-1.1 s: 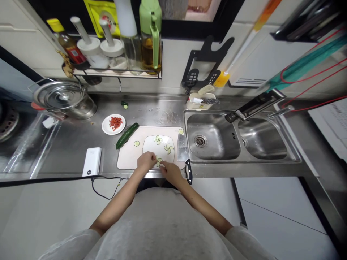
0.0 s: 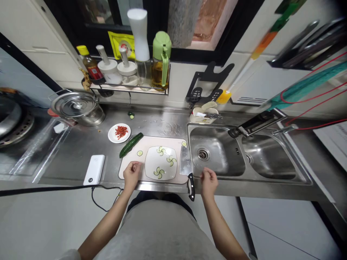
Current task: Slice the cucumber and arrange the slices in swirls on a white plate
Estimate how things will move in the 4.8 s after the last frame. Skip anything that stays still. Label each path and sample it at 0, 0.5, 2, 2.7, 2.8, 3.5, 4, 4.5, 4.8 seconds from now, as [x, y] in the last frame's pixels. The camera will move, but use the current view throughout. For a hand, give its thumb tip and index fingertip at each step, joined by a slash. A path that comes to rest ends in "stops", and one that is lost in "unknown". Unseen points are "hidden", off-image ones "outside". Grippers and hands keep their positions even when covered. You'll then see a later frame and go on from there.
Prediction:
thin cucumber slice: hidden hidden [149, 166] [157, 179] [157, 178] [154, 175] [150, 163] [149, 159] [148, 159]
left hand: [140, 163]/[139, 165] [135, 165]/[135, 166] [150, 165]/[148, 164] [155, 177]/[157, 176] [155, 178]/[156, 174] [155, 180]/[155, 171] [151, 166]/[151, 159] [147, 161]/[151, 154] [147, 159]/[151, 153]
right hand: [205, 170]/[206, 170] [225, 181]/[224, 182] [192, 171]/[192, 170] [158, 181]/[156, 182] [158, 181]/[156, 183] [155, 179]/[156, 184] [153, 167]/[151, 170] [151, 160]/[151, 163] [151, 159]/[152, 161]

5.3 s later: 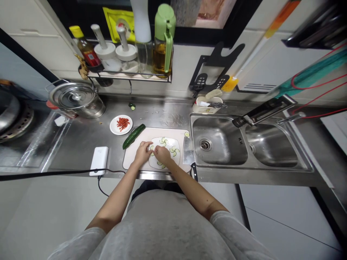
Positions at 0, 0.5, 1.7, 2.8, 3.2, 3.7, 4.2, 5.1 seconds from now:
left hand: [152, 150]/[153, 143] [152, 150]/[152, 147] [152, 149]/[153, 147] [152, 149]/[154, 146] [152, 149]/[153, 147] [153, 149]/[153, 147] [143, 146]/[142, 141] [142, 146]/[141, 144]
right hand: [154, 150]/[156, 152] [155, 151]/[156, 152] [157, 151]/[156, 152] [156, 152]/[156, 151] [156, 155]/[156, 153] [155, 156]/[155, 155] [156, 157]/[155, 159] [156, 180]/[155, 182]

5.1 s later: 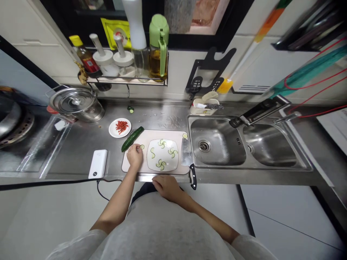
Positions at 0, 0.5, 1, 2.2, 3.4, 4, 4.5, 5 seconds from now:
thin cucumber slice: [142, 147] [161, 176] [160, 175] [156, 163] [153, 152] stops
left hand: [140, 148]/[140, 146] [161, 176]/[160, 174] [158, 170]/[163, 173] [156, 163]/[155, 163] [151, 153]/[152, 153] [151, 152]/[151, 152] stops
right hand: [154, 182]/[153, 184] [164, 175]/[163, 174] [162, 176]/[161, 175] [157, 162]/[159, 164] [154, 150]/[155, 151] [154, 150]/[156, 151] stops

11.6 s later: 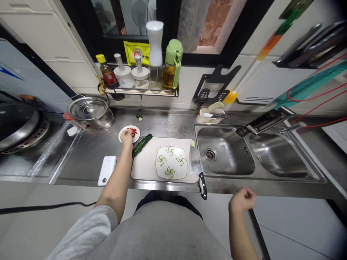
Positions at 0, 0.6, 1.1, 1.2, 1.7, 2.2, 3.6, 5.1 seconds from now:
small red chili piece: [130, 132] [168, 141] [169, 144] [169, 144] [171, 151] stops
left hand: [131, 129]/[132, 130] [168, 142]/[167, 142] [171, 145]/[168, 146] [171, 145]/[168, 146] [160, 142]/[159, 142] [161, 144]/[160, 143] [160, 144]/[159, 143] [130, 131]/[130, 131]
right hand: [242, 190]/[244, 188] [169, 142]/[168, 143] [171, 144]/[170, 145] [171, 145]/[170, 145] [173, 150]/[173, 152] [172, 150]/[172, 151] [174, 148]/[174, 149] [208, 158]/[209, 158]

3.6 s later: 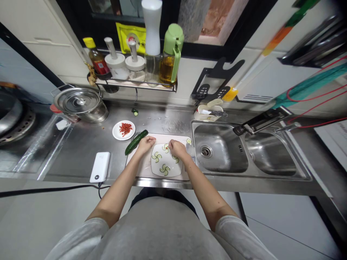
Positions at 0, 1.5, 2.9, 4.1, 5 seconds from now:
small red chili piece: hidden hidden [152, 140] [177, 157] [176, 157]
left hand: [156, 140]/[155, 140] [124, 126]/[125, 127] [152, 140]/[151, 141] [134, 138]/[133, 138] [129, 139]/[128, 139]
right hand: [171, 145]/[170, 146] [204, 155]/[205, 156] [154, 142]/[152, 141] [180, 158]/[178, 159] [179, 158]/[178, 158]

